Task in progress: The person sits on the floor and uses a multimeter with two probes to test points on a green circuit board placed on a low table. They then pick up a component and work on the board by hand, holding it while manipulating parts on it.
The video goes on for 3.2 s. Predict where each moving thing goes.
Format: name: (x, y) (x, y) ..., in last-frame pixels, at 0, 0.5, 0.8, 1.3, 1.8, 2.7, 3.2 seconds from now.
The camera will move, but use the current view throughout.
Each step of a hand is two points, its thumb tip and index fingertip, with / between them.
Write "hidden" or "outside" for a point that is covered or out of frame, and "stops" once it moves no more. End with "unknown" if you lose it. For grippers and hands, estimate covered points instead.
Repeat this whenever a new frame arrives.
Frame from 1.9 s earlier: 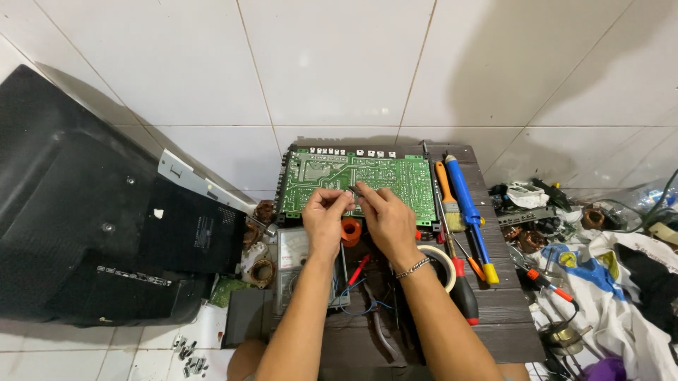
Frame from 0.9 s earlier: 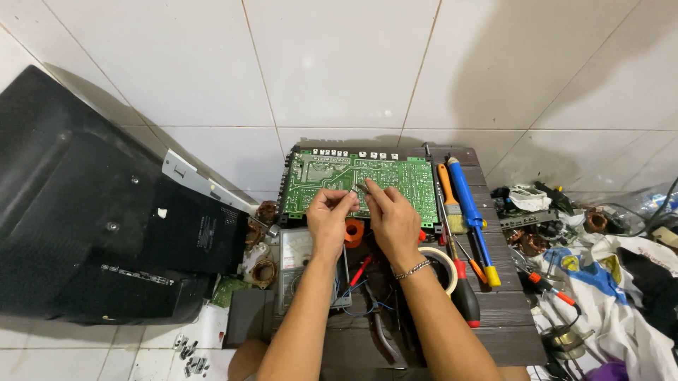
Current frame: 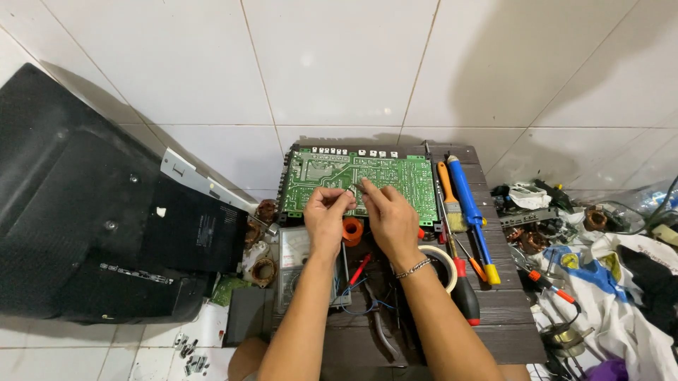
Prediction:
red utility knife: (361, 188) (362, 188) (365, 185) (364, 186) (365, 185) (443, 197) (506, 224)
right hand: (365, 199)/(363, 183) (366, 198)/(364, 183) (369, 195)/(368, 179) (367, 196)/(365, 179) (369, 195)/(367, 179) (458, 173)/(457, 157) (502, 202)/(510, 195)

